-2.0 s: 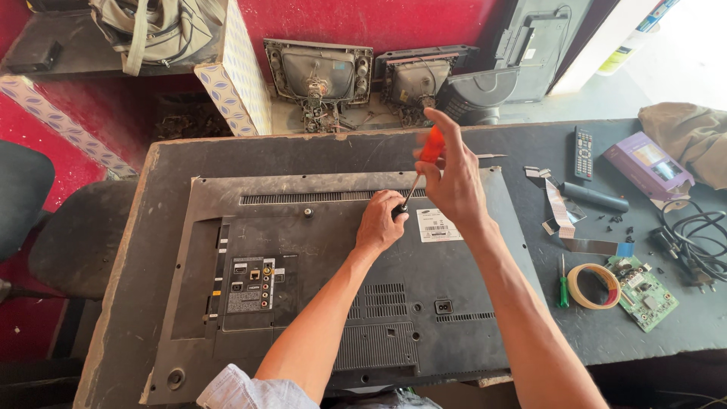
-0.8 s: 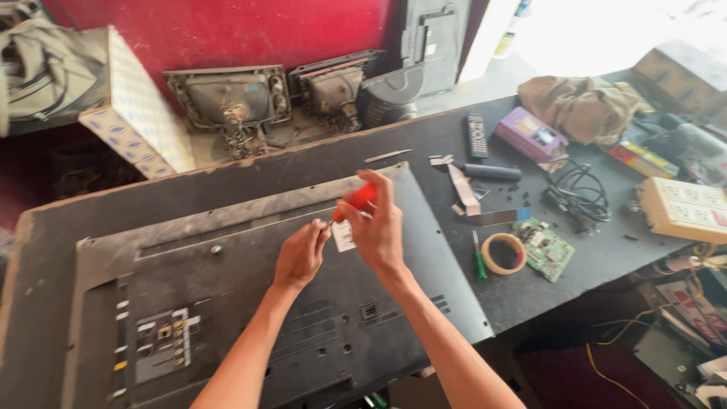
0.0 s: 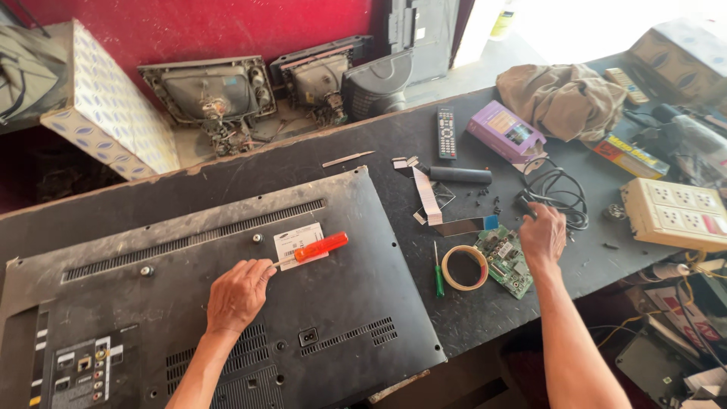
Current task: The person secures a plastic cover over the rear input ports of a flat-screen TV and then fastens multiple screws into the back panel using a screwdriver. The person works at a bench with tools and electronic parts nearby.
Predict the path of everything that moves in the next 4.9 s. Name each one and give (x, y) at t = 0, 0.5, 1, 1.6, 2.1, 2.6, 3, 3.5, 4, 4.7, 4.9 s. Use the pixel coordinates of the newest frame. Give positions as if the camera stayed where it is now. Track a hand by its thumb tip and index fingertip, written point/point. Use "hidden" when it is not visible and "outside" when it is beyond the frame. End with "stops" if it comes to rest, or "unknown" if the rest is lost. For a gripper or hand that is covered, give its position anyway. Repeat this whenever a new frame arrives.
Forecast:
red-handled screwdriver: (309, 251) (306, 251) (302, 250) (302, 250) (302, 250) (302, 250) (302, 250) (302, 250) (329, 238) (223, 281) (84, 365)
black spacer with bolt: hidden hidden (426, 238) (204, 383) (172, 401) (153, 382) (165, 383) (162, 381) (159, 379) stops
left hand: (273, 269)/(267, 267) (268, 269)/(263, 264) (259, 272)/(250, 254) outside/(134, 392) outside/(127, 379) (159, 399)/(138, 357) (165, 388)/(155, 379) outside/(196, 402) (165, 382)/(163, 365) stops
right hand: (526, 217)/(532, 204) (526, 212)/(532, 200) (429, 244)/(434, 219) (208, 388)/(201, 366) (179, 395)/(174, 374) (155, 385)/(143, 371) (172, 373)/(176, 337) (228, 346)/(226, 320) (352, 249)/(347, 220) (244, 264)/(241, 245) (110, 332)/(79, 308)

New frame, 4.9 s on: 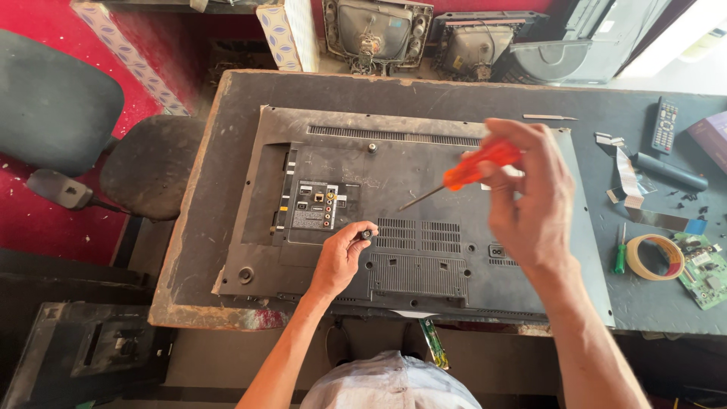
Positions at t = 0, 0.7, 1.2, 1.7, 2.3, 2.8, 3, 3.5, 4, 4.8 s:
red-handled screwdriver: (466, 172) (389, 179) (377, 196) (374, 191) (372, 185) (370, 184) (370, 184) (364, 185) (370, 180) (365, 176)
left hand: (365, 239)/(373, 227) (359, 234)/(365, 215) (363, 239)/(371, 223) (362, 240)/(373, 225) (363, 239)/(375, 218) stops
right hand: (483, 156)/(491, 126) (394, 163)/(385, 122) (383, 185)/(364, 146) (368, 181)/(355, 131) (393, 171)/(342, 123) (387, 168)/(340, 120) (392, 169)/(340, 123) (369, 174)/(341, 126) (358, 179)/(359, 123) (352, 193)/(368, 115)

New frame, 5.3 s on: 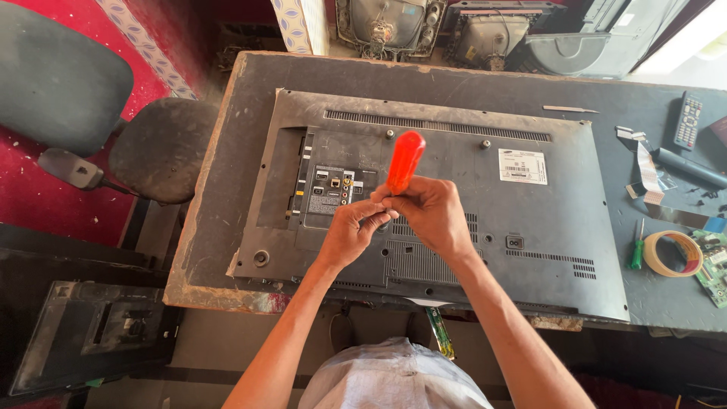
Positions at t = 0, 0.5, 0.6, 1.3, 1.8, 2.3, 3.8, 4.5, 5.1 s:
red-handled screwdriver: (401, 173) (401, 176) (410, 168) (402, 169) (400, 179) (409, 174) (411, 175) (383, 171) (400, 180)
left hand: (388, 216)/(393, 207) (386, 216)/(391, 206) (386, 216)/(390, 204) (387, 215)/(389, 205) (389, 219)/(392, 209) (388, 217)/(391, 206) (389, 216)/(392, 205) (385, 216)/(393, 210) (393, 232)/(389, 207)
right hand: (387, 200)/(380, 192) (386, 197)/(391, 189) (390, 196)/(382, 181) (385, 197)/(374, 181) (384, 198)/(384, 191) (384, 199)/(374, 186) (389, 196)/(383, 189) (389, 190)/(408, 111) (395, 189)/(385, 149)

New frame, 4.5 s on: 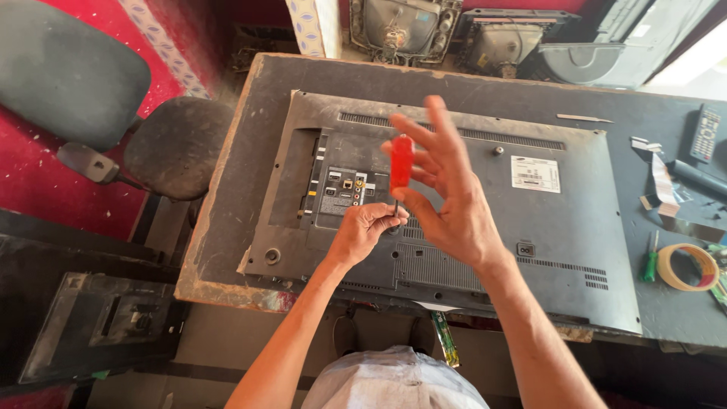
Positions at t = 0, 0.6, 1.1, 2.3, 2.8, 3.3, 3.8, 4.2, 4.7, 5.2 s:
red-handled screwdriver: (400, 174) (416, 183) (451, 174) outside outside (720, 250) (547, 234) (528, 234) (582, 232) (614, 209)
black spacer with bolt: hidden (386, 228) (384, 230) (358, 236) (368, 232) (395, 225) stops
black spacer with bolt: hidden hidden hidden hidden hidden (655, 232) (517, 227) (500, 229) (493, 239) (498, 240)
left hand: (395, 219)/(404, 214) (404, 236)/(400, 210) (396, 235)/(396, 213) (372, 237)/(368, 208) (382, 234)/(380, 207) (404, 232)/(394, 190) (505, 242)/(528, 206) (498, 242)/(509, 215) (490, 249)/(501, 233) (494, 249)/(510, 230)
right hand: (405, 193)/(427, 115) (410, 192)/(403, 152) (434, 181)/(462, 125) outside outside (655, 244)/(661, 222) (517, 237)/(524, 224) (506, 237)/(511, 224) (559, 229)/(594, 186) (603, 206)/(666, 150)

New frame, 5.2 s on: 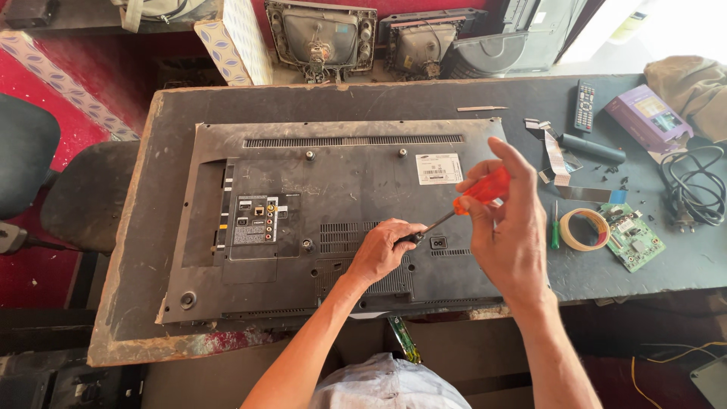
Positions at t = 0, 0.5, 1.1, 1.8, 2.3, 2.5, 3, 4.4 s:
red-handled screwdriver: (474, 198) (472, 196) (455, 191) (442, 193) (456, 181) (450, 184) (460, 188) (453, 197)
left hand: (414, 247)/(423, 226) (413, 248)/(423, 227) (404, 242)/(423, 215) (429, 228)/(433, 222) (426, 244)/(422, 224) (423, 252)/(418, 227) (416, 251)/(419, 227) (422, 244)/(421, 229)
right hand: (468, 196)/(497, 139) (466, 194)/(485, 142) (434, 199)/(463, 139) (434, 216)/(425, 200) (434, 213)/(431, 193) (429, 213)/(435, 199) (428, 216)/(425, 200) (433, 204)/(470, 148)

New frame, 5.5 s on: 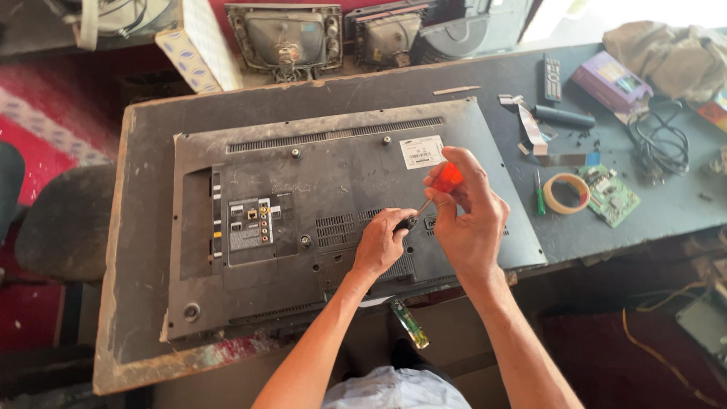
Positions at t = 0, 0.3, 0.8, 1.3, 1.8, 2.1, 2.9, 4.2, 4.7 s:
red-handled screwdriver: (443, 182) (445, 211) (461, 197) (444, 204) (437, 204) (437, 205) (438, 204) (442, 197) (477, 179)
left hand: (405, 232)/(413, 211) (418, 230)/(412, 197) (440, 219)/(439, 217) (429, 221)/(420, 224) (424, 221)/(414, 225) (424, 220)/(415, 224) (425, 220)/(415, 225) (428, 216)/(421, 218) (488, 210)/(477, 202)
right hand: (434, 185)/(447, 148) (432, 212)/(450, 177) (518, 191)/(538, 156) (611, 190)/(618, 182) (590, 173)/(593, 159) (583, 164)/(591, 147) (594, 166)/(593, 156) (579, 152)/(578, 149) (513, 197)/(509, 193)

